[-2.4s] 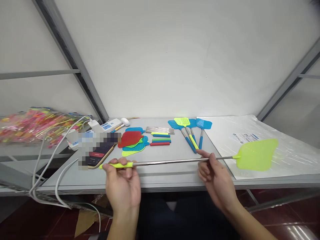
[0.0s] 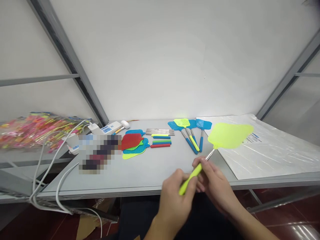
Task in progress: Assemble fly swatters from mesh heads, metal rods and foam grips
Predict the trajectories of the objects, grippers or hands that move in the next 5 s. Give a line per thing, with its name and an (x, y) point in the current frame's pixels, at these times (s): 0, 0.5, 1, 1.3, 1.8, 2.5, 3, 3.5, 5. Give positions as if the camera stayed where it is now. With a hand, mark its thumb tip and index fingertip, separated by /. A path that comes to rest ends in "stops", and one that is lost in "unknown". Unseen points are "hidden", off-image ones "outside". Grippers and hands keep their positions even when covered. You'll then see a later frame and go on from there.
yellow-green fly swatter: (211, 153) (202, 121) (195, 130) (193, 133) (192, 133) (195, 132) (194, 130) (186, 126) (186, 126)
left hand: (193, 180)/(192, 184) (199, 168)/(204, 158) (157, 156)/(159, 153) (158, 156)/(161, 155) (156, 156)/(160, 158) (198, 153)/(194, 148) (197, 150)/(193, 149) (181, 154)/(177, 152) (153, 148)/(152, 149)
right hand: (202, 158)/(195, 165) (203, 132)/(201, 131) (193, 135)/(195, 131) (194, 136)/(196, 134) (195, 139)/(194, 136) (205, 149)/(196, 139) (204, 150)/(195, 139) (195, 153)/(186, 143) (161, 126)/(162, 128)

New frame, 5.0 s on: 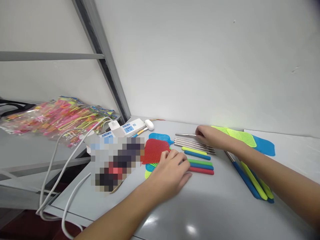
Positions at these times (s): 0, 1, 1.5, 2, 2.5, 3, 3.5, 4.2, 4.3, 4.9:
telescopic metal rod: (193, 136) (229, 152) (211, 186) (234, 168) (252, 179) (227, 196) (234, 163) (229, 170) (227, 172) (224, 174)
blue foam grip: (201, 167) (201, 167) (208, 173) (223, 157) (226, 159) (221, 177) (209, 167) (209, 170) (209, 171) (210, 175)
left hand: (191, 173)/(187, 172) (212, 172)/(206, 168) (213, 179)/(209, 176) (208, 170)/(211, 155) (203, 164)/(201, 145) (221, 183)/(220, 178) (213, 171)/(209, 169) (213, 175)/(213, 169) (212, 175)/(209, 174) (216, 180)/(208, 180)
right hand: (198, 135)/(198, 136) (237, 157)/(237, 158) (221, 178)/(219, 183) (242, 167)/(231, 157) (245, 167)/(237, 160) (228, 184)/(225, 173) (242, 164)/(251, 166) (236, 172)/(234, 173) (234, 172)/(236, 177) (228, 178)/(227, 179)

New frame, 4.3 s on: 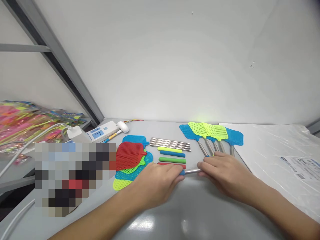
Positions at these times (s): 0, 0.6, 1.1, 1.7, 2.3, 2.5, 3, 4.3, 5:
telescopic metal rod: (196, 171) (193, 174) (136, 116) (122, 119) (164, 131) (192, 158) (191, 160) (191, 162) (189, 180)
blue foam grip: (178, 173) (178, 177) hidden hidden hidden (168, 175) (172, 169) (172, 170) (161, 191)
blue mesh swatter head: (134, 140) (134, 140) (134, 140) (129, 146) (193, 124) (220, 133) (236, 137) (234, 145) (226, 154)
left hand: (181, 177)/(180, 175) (184, 181)/(179, 181) (133, 133)/(141, 140) (125, 132)/(134, 136) (157, 147)/(163, 156) (178, 168)/(181, 175) (179, 171)/(182, 171) (178, 171)/(174, 177) (190, 184)/(189, 192)
right hand: (202, 170)/(205, 174) (196, 178)/(196, 179) (158, 130)/(161, 137) (141, 144)/(145, 144) (202, 129)/(204, 136) (229, 140)/(228, 146) (231, 150)/(224, 156) (220, 151)/(223, 156) (214, 161)/(209, 160)

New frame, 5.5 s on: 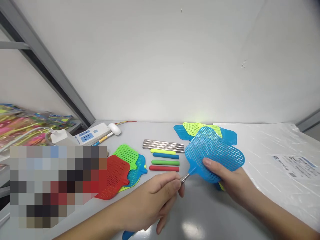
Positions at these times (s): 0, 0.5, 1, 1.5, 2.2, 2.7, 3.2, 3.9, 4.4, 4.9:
telescopic metal rod: (182, 181) (182, 183) (170, 197) (183, 179) (197, 180) (203, 186) (218, 167) (222, 165) (234, 150) (241, 142)
blue foam grip: (131, 232) (130, 233) outside outside outside outside (116, 234) (122, 233) (111, 218) (107, 217)
blue mesh swatter head: (214, 155) (223, 148) (217, 159) (235, 138) (273, 134) (287, 137) (317, 109) outside outside outside
left hand: (180, 179)/(182, 199) (178, 181)/(177, 204) (178, 183)/(181, 209) (174, 181)/(168, 202) (178, 186)/(171, 208) (185, 194)/(185, 218) (177, 191)/(170, 210) (182, 190)/(172, 208) (169, 180)/(158, 198) (169, 180)/(161, 198)
right hand: (206, 159)/(200, 150) (214, 153)/(210, 152) (207, 165)/(201, 160) (227, 141)/(227, 145) (216, 155)/(217, 165) (189, 190)/(193, 197) (222, 156)/(224, 167) (204, 172)/(209, 177) (244, 137)/(246, 142) (267, 122)/(261, 131)

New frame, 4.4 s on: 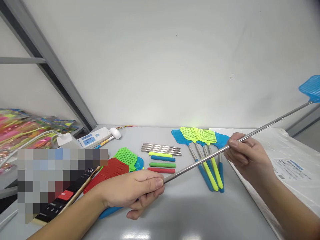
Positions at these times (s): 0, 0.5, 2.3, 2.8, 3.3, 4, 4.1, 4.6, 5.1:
telescopic metal rod: (220, 151) (226, 144) (237, 144) (231, 142) (223, 144) (222, 155) (224, 156) (202, 146) (191, 151)
blue foam grip: (113, 210) (110, 209) (154, 152) (137, 147) (119, 141) (153, 162) (160, 166) (129, 148) (130, 150)
blue mesh swatter head: (312, 88) (315, 79) hidden hidden (309, 145) (283, 149) (283, 146) (283, 147) (261, 154)
left hand: (164, 178)/(154, 195) (165, 178)/(157, 195) (155, 155)/(150, 157) unknown
right hand: (229, 140)/(231, 145) (248, 127)/(244, 135) (227, 137)/(219, 144) (237, 134)/(227, 139) (231, 137)/(223, 141) (212, 147)/(196, 153) (209, 148)/(192, 155) (251, 132)/(241, 136) (233, 140)/(224, 142)

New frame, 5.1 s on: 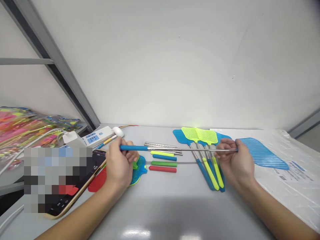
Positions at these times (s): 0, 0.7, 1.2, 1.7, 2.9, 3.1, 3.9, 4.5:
telescopic metal rod: (193, 150) (210, 172) (199, 155) (196, 156) (209, 149) (208, 150) (206, 151) (207, 152)
blue foam grip: (133, 148) (183, 183) (173, 171) (172, 173) (216, 175) stops
blue mesh swatter head: (262, 153) (253, 158) (232, 135) (226, 135) (204, 131) (202, 133) stops
left hand: (125, 139)/(123, 155) (178, 184)/(169, 199) (170, 174)/(164, 184) (170, 176)/(164, 186) (180, 194)/(174, 202) (180, 194)/(174, 202) (179, 192)/(173, 199) (178, 192)/(171, 199)
right hand: (235, 140)/(225, 142) (214, 151)/(200, 160) (225, 138)/(203, 142) (223, 138)/(223, 152) (207, 149)/(217, 162) (206, 149)/(216, 163) (214, 149)/(222, 160) (217, 152)/(223, 160)

